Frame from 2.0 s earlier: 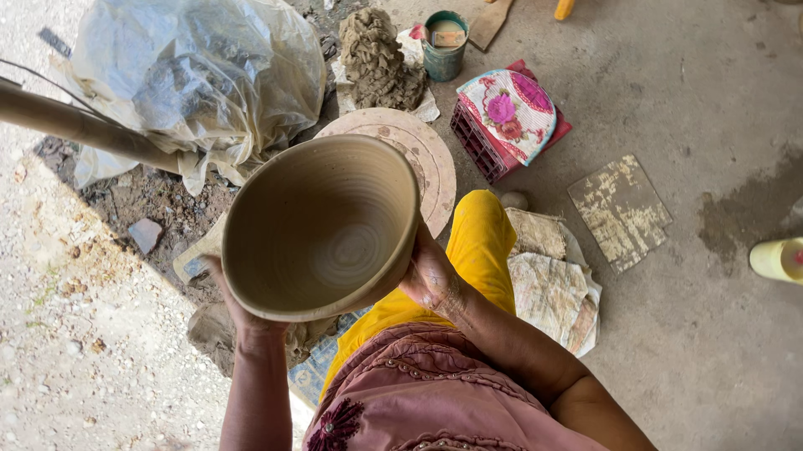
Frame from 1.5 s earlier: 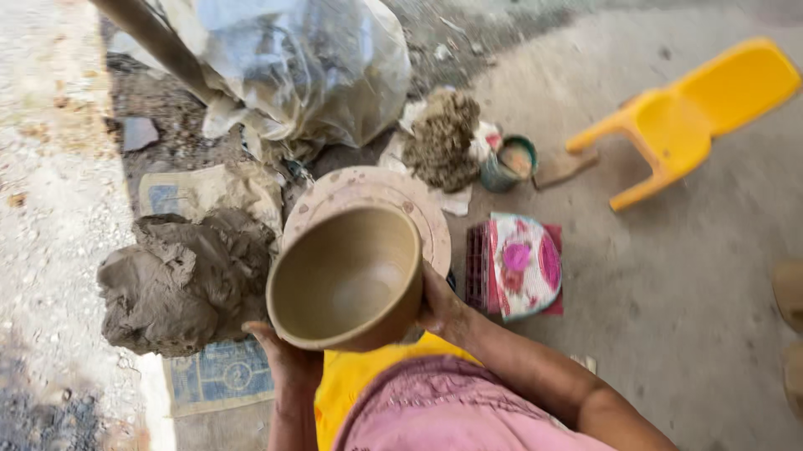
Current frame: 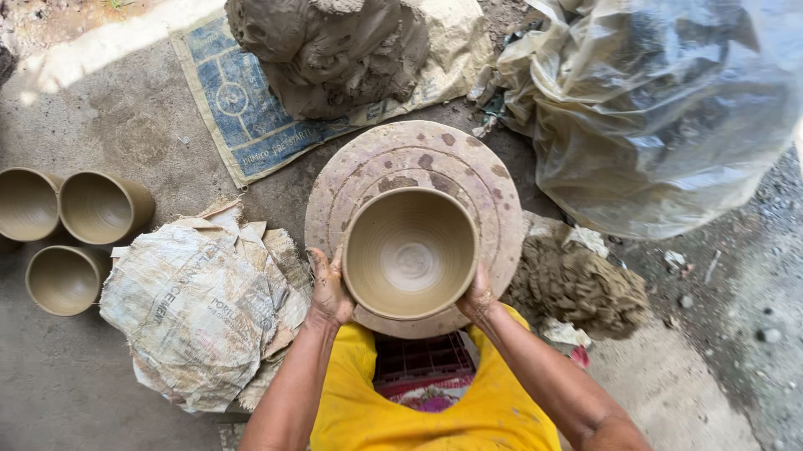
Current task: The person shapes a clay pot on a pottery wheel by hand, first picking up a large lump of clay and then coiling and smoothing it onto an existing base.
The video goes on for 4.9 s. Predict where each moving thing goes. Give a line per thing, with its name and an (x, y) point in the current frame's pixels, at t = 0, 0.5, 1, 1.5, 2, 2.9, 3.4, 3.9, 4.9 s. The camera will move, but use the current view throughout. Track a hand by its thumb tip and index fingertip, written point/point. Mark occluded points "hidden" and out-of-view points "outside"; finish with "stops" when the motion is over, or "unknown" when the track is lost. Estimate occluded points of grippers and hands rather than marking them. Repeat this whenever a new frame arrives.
wet clay bowl: (410, 254) (420, 245) (420, 278) (412, 293) (415, 294) (427, 296) (423, 304) (423, 304) (423, 269)
round pottery wheel: (413, 225) (413, 225) (413, 225) (413, 225) (413, 225) (413, 225) (413, 225) (407, 206) (416, 229)
left hand: (307, 249)/(346, 240) (348, 237)/(379, 212) (344, 273)/(364, 235) (344, 249)/(345, 226) (390, 258)/(367, 232) (404, 267)/(387, 239) (356, 249)/(310, 251) (334, 276)/(316, 277) (378, 246)/(363, 224)
right hand: (468, 248)/(449, 245) (479, 230)/(463, 226) (480, 237)/(466, 235) (469, 247)/(468, 217) (453, 250)/(460, 218) (463, 249)/(470, 216) (494, 246)/(515, 219) (496, 252)/(494, 223) (469, 253)/(468, 224)

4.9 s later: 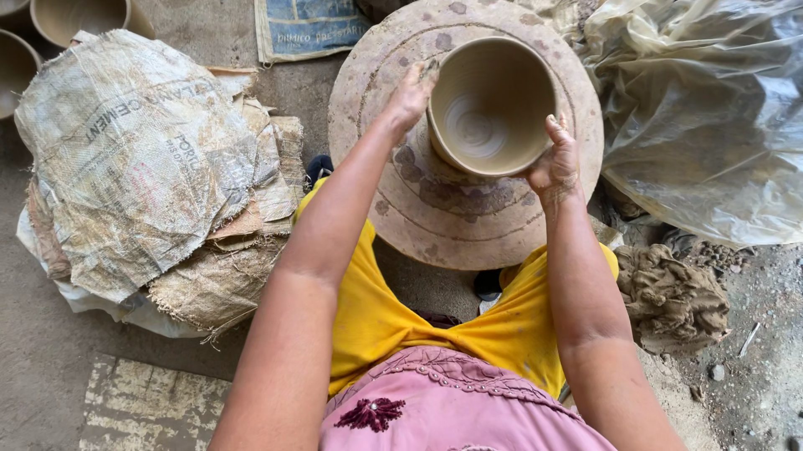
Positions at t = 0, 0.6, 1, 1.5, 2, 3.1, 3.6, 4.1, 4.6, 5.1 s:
left hand: (438, 78)/(420, 66) (439, 66)/(442, 48) (406, 76)/(376, 61) (350, 150)/(308, 158) (364, 179)/(307, 185) (364, 172)/(312, 181) (344, 187)/(328, 180) (404, 122)/(374, 105) (422, 100)/(421, 87) (425, 106)/(418, 88)
right hand: (551, 119)/(543, 114) (531, 129)/(535, 112) (559, 120)/(546, 124) (575, 126)/(548, 121) (567, 125)/(542, 124) (561, 121)/(543, 125) (548, 123)/(541, 123) (520, 135)/(551, 115) (522, 149)/(549, 110) (527, 144)/(557, 102)

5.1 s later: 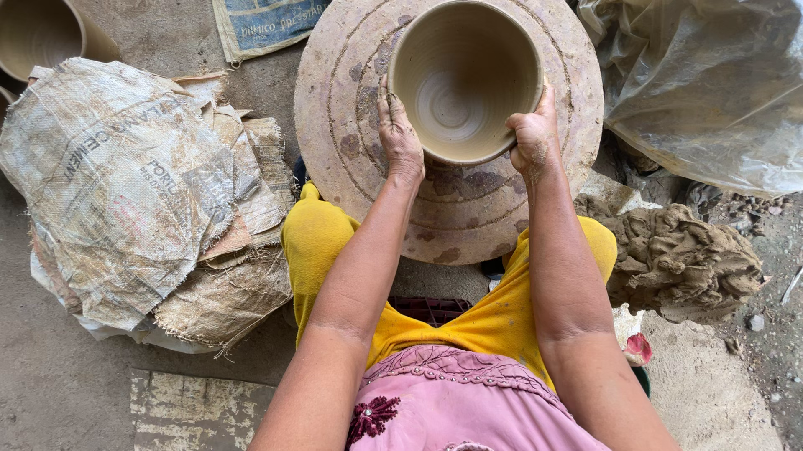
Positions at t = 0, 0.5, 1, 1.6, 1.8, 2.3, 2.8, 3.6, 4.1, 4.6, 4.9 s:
wet clay bowl: (464, 83) (459, 91) (458, 80) (466, 89) (469, 85) (447, 87) (460, 110) (499, 86) stops
kneaded lump of clay: hidden hidden hidden hidden hidden hidden hidden hidden hidden (597, 284) (640, 299)
left hand: (390, 98)/(382, 76) (421, 36)/(428, 5) (449, 156)/(444, 153) (452, 164)/(450, 160) (460, 165)/(453, 153) (428, 128)/(441, 114) (416, 119)/(418, 120) (425, 140)/(424, 115) (408, 128)/(411, 110) (408, 128)/(410, 111) (487, 157)/(492, 131)
right hand: (507, 123)/(537, 71) (486, 42)/outside (606, 14)/(602, 14) (684, 312)/(697, 305) (671, 294)/(690, 285) (670, 255)/(682, 244) (663, 315)/(673, 309) (639, 255)/(713, 241) (641, 254)/(658, 264) (582, 285)/(579, 288) (631, 294)/(651, 301)

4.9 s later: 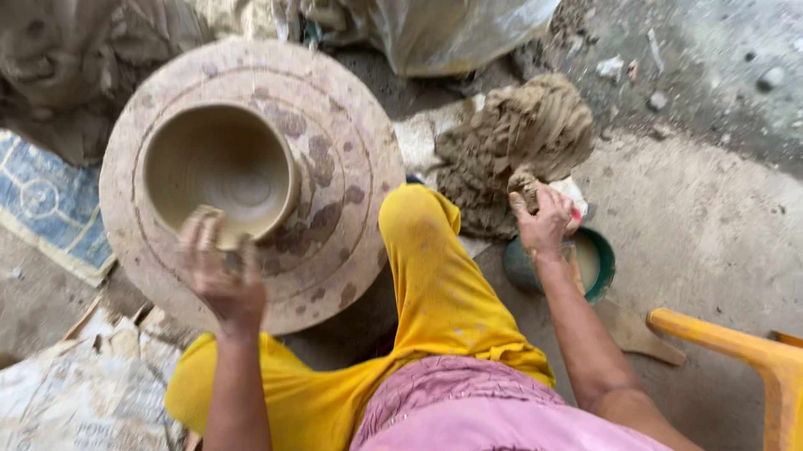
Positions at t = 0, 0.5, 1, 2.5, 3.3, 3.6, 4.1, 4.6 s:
kneaded lump of clay: (524, 190) (306, 251) (314, 258) (300, 324) (298, 303) (301, 298) (304, 289) (282, 296)
left hand: (245, 233)/(224, 216) (231, 263)/(297, 212) (245, 253)/(314, 213) (234, 329)/(298, 278) (243, 298)/(292, 268) (243, 292)/(297, 259) (248, 288)/(293, 253) (224, 312)/(256, 267)
right hand: (509, 195)/(538, 181) (463, 120)/(501, 71) (513, 126)/(526, 117) (411, 159)/(423, 138) (497, 134)/(499, 122) (503, 137)/(501, 138) (494, 166)/(494, 167) (548, 104)/(555, 77)

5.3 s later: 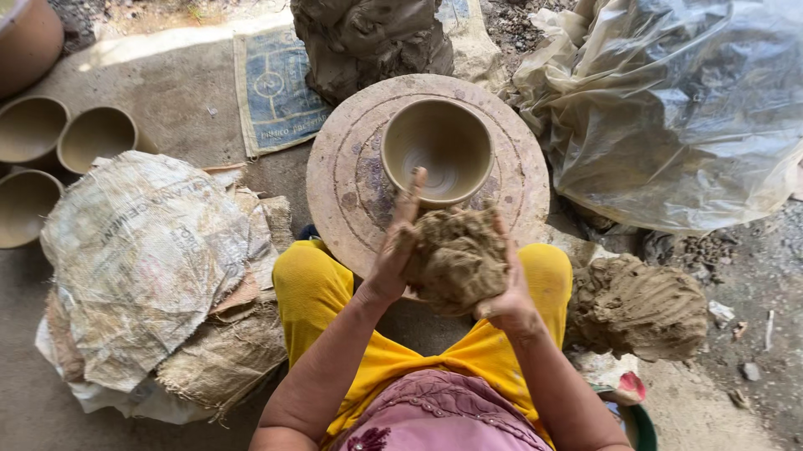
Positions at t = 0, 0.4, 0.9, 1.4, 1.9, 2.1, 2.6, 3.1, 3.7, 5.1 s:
kneaded lump of clay: (455, 259) (449, 272) (445, 250) (462, 263) (462, 240) (466, 233) (459, 248) (441, 235) (451, 224) (456, 207)
left hand: (407, 228)/(416, 170) (444, 247)/(438, 230) (440, 237)/(424, 204) (446, 238)/(424, 173) (464, 241)/(454, 202) (474, 266)/(455, 201) (455, 252)/(454, 200) (457, 244)/(450, 208) (475, 261)/(464, 208) (489, 260)/(473, 205)
right hand: (481, 309)/(488, 211) (430, 315)/(469, 245) (428, 290)/(462, 253) (513, 299)/(494, 222) (450, 292)/(502, 234) (447, 280)/(506, 236) (495, 327)/(498, 209) (456, 328)/(513, 218) (433, 304)/(492, 220) (445, 285)/(506, 219)

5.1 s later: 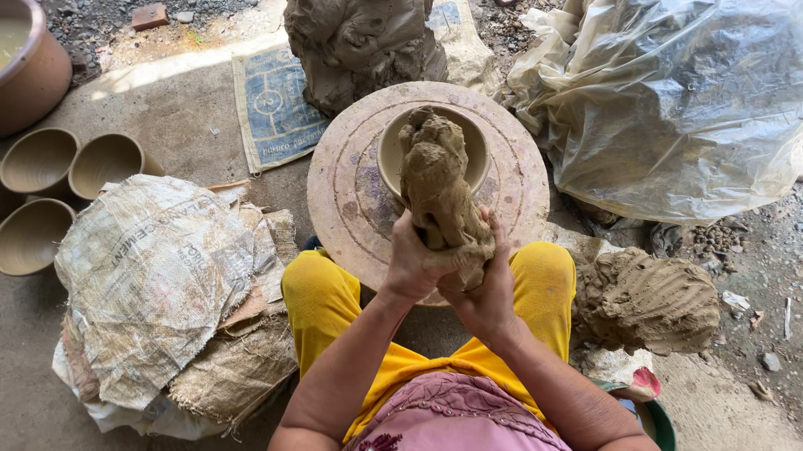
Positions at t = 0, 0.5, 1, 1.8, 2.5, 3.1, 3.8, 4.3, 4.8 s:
kneaded lump of clay: (443, 198) (467, 161) (440, 170) (474, 205) (497, 231) (521, 232) (541, 147) (583, 105) (518, 134)
left hand: (477, 249)/(459, 195) (486, 255)/(459, 172) (473, 247)/(454, 184) (472, 269)/(438, 235) (488, 308)/(470, 218) (489, 310)/(481, 234) (477, 278)/(458, 173) (492, 243)/(435, 137) (464, 289)/(495, 189)
right hand: (437, 277)/(495, 208) (442, 286)/(483, 199) (453, 301)/(484, 188) (528, 243)/(562, 131) (466, 267)/(489, 195) (494, 273)/(502, 192) (491, 192)/(524, 121) (504, 144)/(589, 92) (520, 117)/(515, 64)

